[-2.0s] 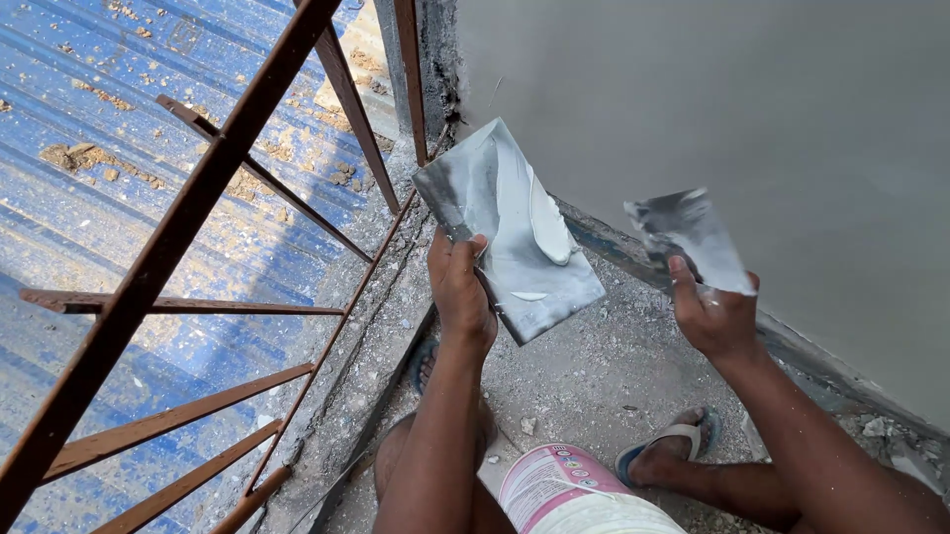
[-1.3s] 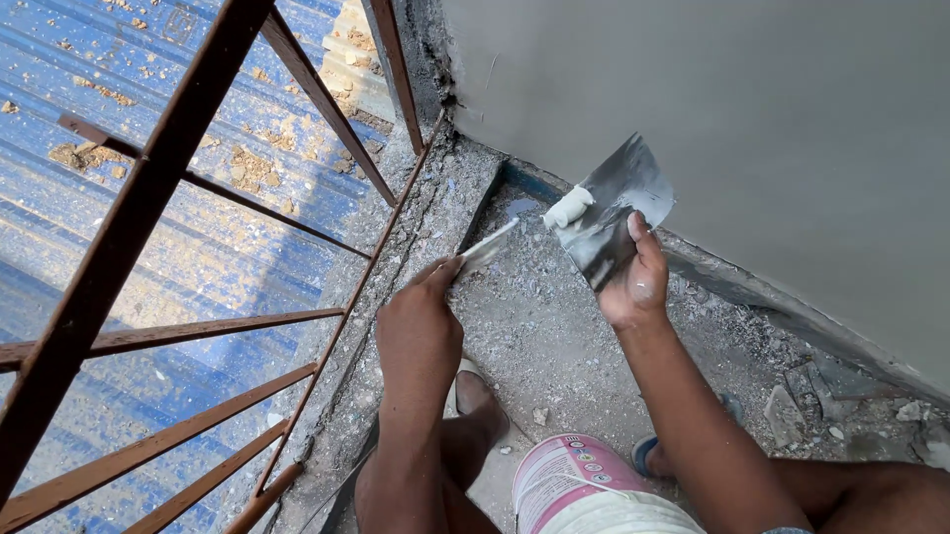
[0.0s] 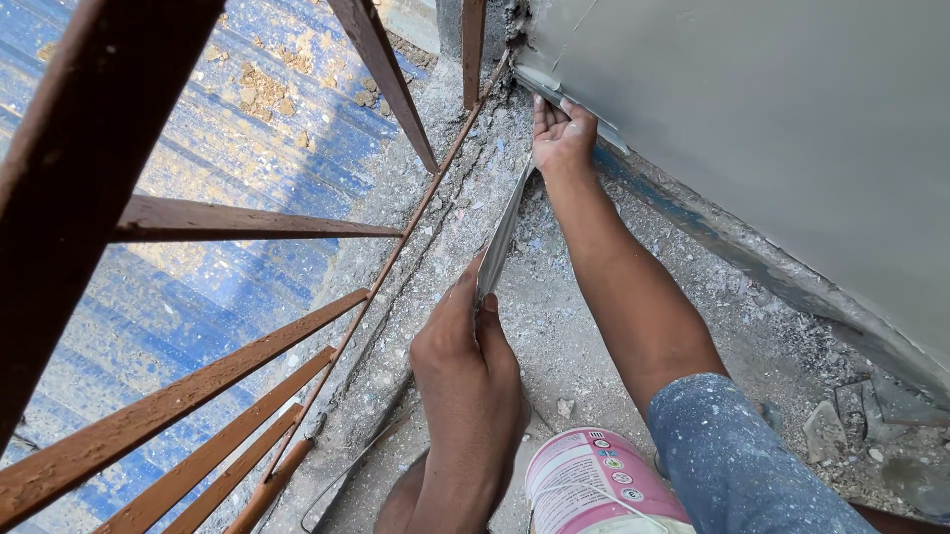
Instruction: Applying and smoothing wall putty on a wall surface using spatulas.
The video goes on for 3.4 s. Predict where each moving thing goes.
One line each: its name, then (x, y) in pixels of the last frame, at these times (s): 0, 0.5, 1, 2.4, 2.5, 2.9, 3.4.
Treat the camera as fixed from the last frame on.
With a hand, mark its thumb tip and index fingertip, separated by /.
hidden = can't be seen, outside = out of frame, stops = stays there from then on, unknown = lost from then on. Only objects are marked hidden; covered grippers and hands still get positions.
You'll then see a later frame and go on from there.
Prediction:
rectangular steel putty blade: (503, 237) (491, 230) (494, 217) (658, 305) (660, 284) (636, 194) (592, 262)
rectangular steel putty blade: (572, 107) (592, 88) (605, 64) (781, 366) (796, 267) (793, 313) (756, 268)
left hand: (481, 307)/(486, 261) (480, 299)/(477, 255) (479, 284)/(474, 241) (603, 283)/(626, 266) (592, 281)/(615, 254) (623, 262)/(626, 266) (528, 311)/(559, 262)
right hand: (567, 99)/(563, 90) (585, 70)/(576, 61) (601, 46)/(589, 34) (773, 359)/(780, 321) (806, 293)/(820, 248) (849, 320)/(838, 266) (805, 285)/(808, 222)

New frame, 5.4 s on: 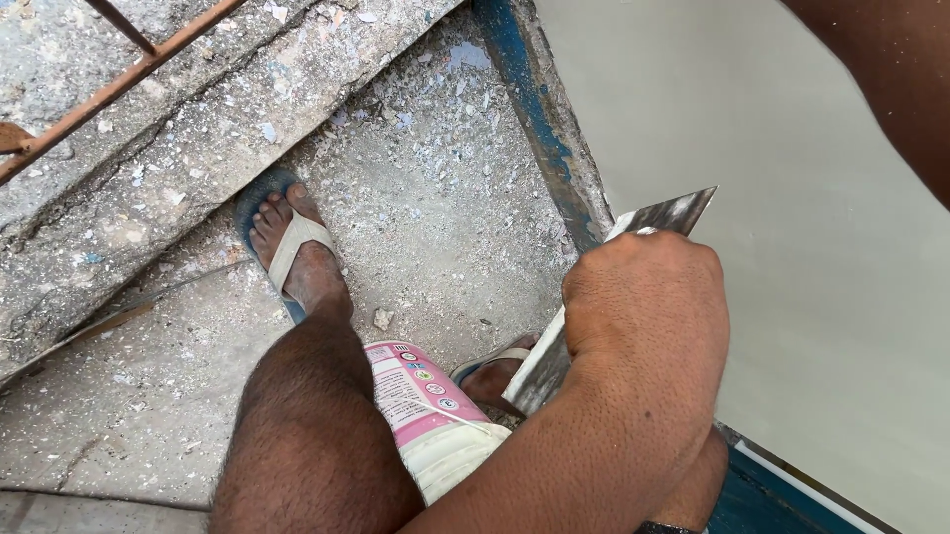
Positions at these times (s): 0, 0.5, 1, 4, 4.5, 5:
rectangular steel putty blade: (601, 289) (611, 256) (638, 184) hidden hidden (615, 192)
rectangular steel putty blade: hidden hidden (926, 215) hidden hidden (787, 93)
left hand: (681, 328)/(646, 328) (651, 295)/(621, 285) (603, 122)/(611, 123) unknown

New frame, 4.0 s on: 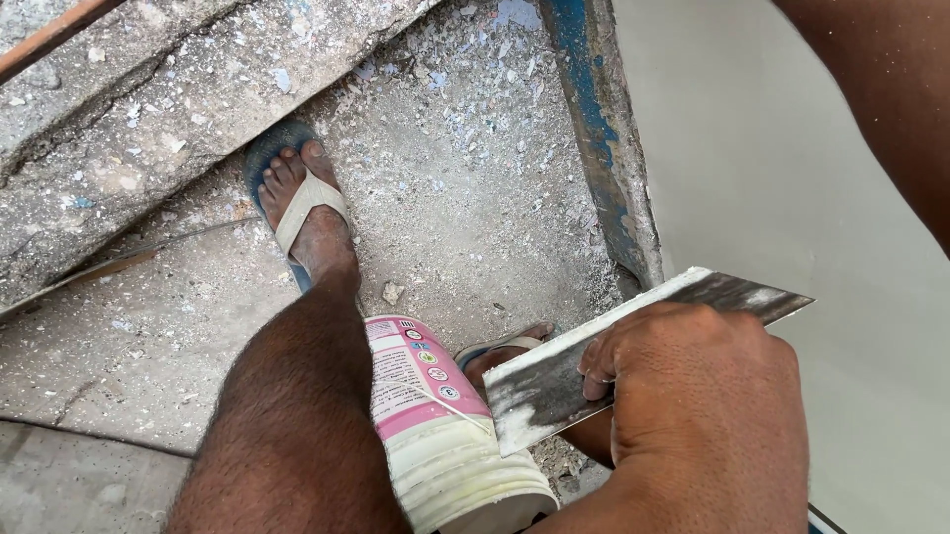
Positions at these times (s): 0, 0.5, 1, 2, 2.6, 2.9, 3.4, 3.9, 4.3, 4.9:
rectangular steel putty blade: hidden hidden (687, 204) (665, 123) (762, 135) (771, 155) (743, 138) (728, 115) (835, 109) (836, 96)
rectangular steel putty blade: hidden hidden (914, 99) (618, 99) outside outside outside outside outside (679, 112)

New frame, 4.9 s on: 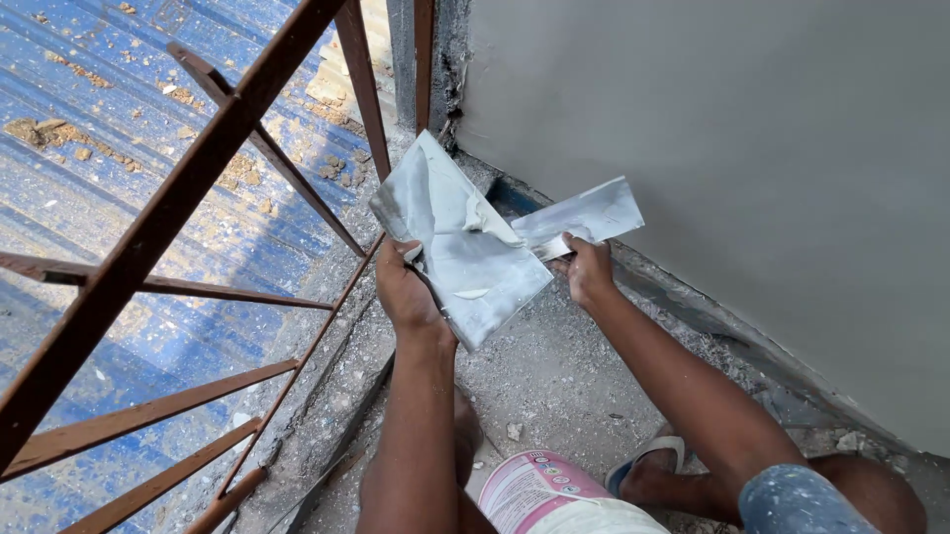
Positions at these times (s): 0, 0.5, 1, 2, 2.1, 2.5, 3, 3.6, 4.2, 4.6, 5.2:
rectangular steel putty blade: (459, 240) (459, 238) (457, 253) outside outside outside outside outside (516, 453) (457, 420) (476, 439)
rectangular steel putty blade: (579, 220) (543, 179) (615, 89) outside outside outside outside outside (642, 315) (470, 142) (469, 119)
left hand: (410, 237)/(426, 205) (403, 232)/(420, 213) (411, 256)/(426, 228) outside outside outside outside outside (491, 453)/(489, 464) (442, 433)/(434, 414) (456, 451)/(446, 433)
right hand: (566, 234)/(564, 234) (541, 168)/(539, 161) (611, 93)/(608, 88) outside outside outside outside outside (668, 319)/(652, 289) (489, 143)/(486, 147) (493, 118)/(492, 126)

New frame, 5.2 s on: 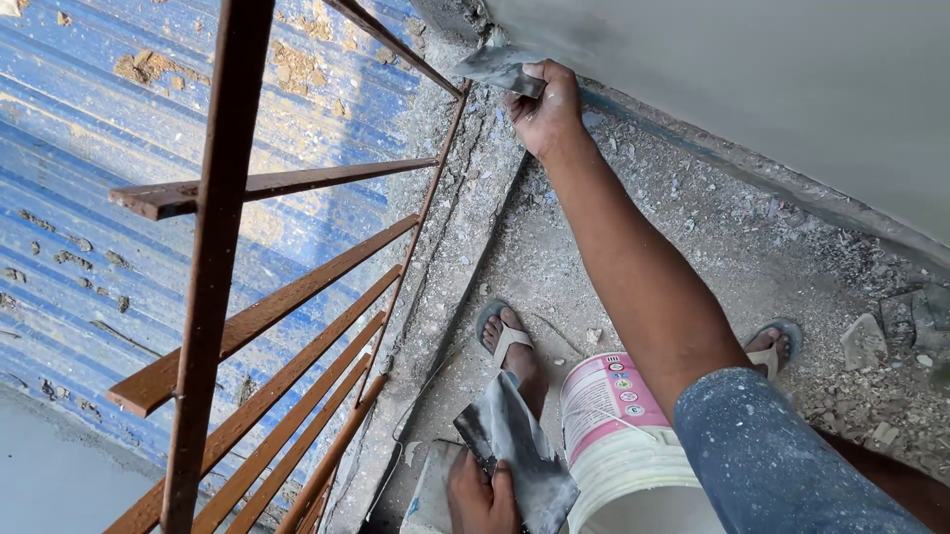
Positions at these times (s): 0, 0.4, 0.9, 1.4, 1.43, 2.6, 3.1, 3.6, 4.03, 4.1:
rectangular steel putty blade: (517, 452) (526, 474) (528, 487) (519, 498) (520, 500) outside (521, 513) (531, 516) (535, 521) (535, 523)
rectangular steel putty blade: (500, 70) (489, 63) (491, 47) (535, 67) (537, 69) (554, 200) (516, 78) (510, 61) (516, 88) (508, 131)
left hand: (497, 466)/(491, 445) (509, 489)/(501, 456) (513, 501)/(497, 466) (504, 505)/(494, 468) (503, 506)/(494, 469) outside/(495, 503) (496, 520)/(499, 489) (507, 520)/(511, 490) stops
right hand: (531, 63)/(533, 69) (524, 54)/(518, 60) (527, 39)/(521, 46) (549, 51)/(537, 46) (553, 59)/(541, 53) (564, 203)/(569, 184) (536, 68)/(537, 66) (539, 49)/(543, 50) (536, 82)/(524, 71) (527, 144)/(501, 105)

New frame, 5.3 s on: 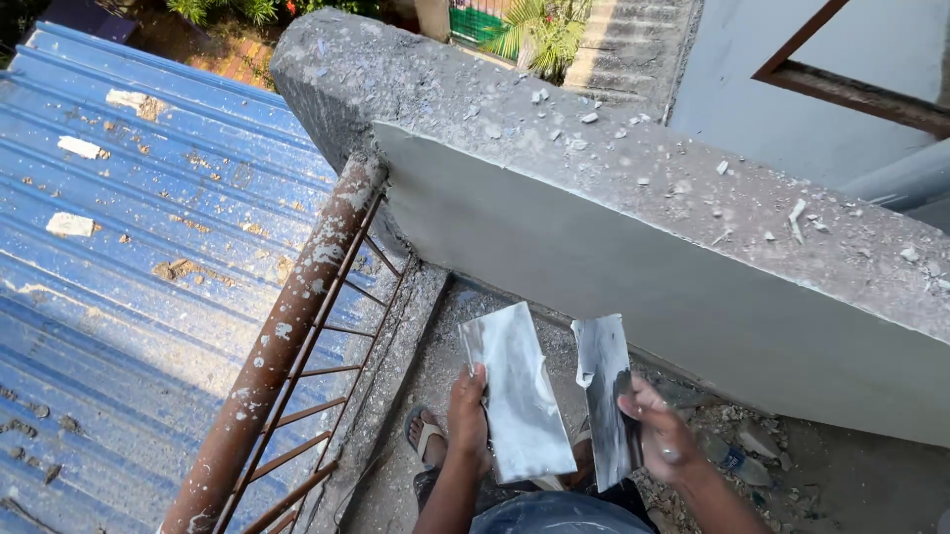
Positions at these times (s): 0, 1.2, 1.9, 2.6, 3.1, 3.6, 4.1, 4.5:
rectangular steel putty blade: (517, 393) hidden (606, 398) (765, 341) (788, 378) (819, 440) outside (656, 509)
rectangular steel putty blade: (609, 399) (793, 515) (703, 396) (813, 426) outside outside outside outside
right hand: (618, 402)/(603, 374) (796, 495)/(818, 471) (750, 402)/(732, 357) (845, 446)/(865, 440) outside outside outside outside

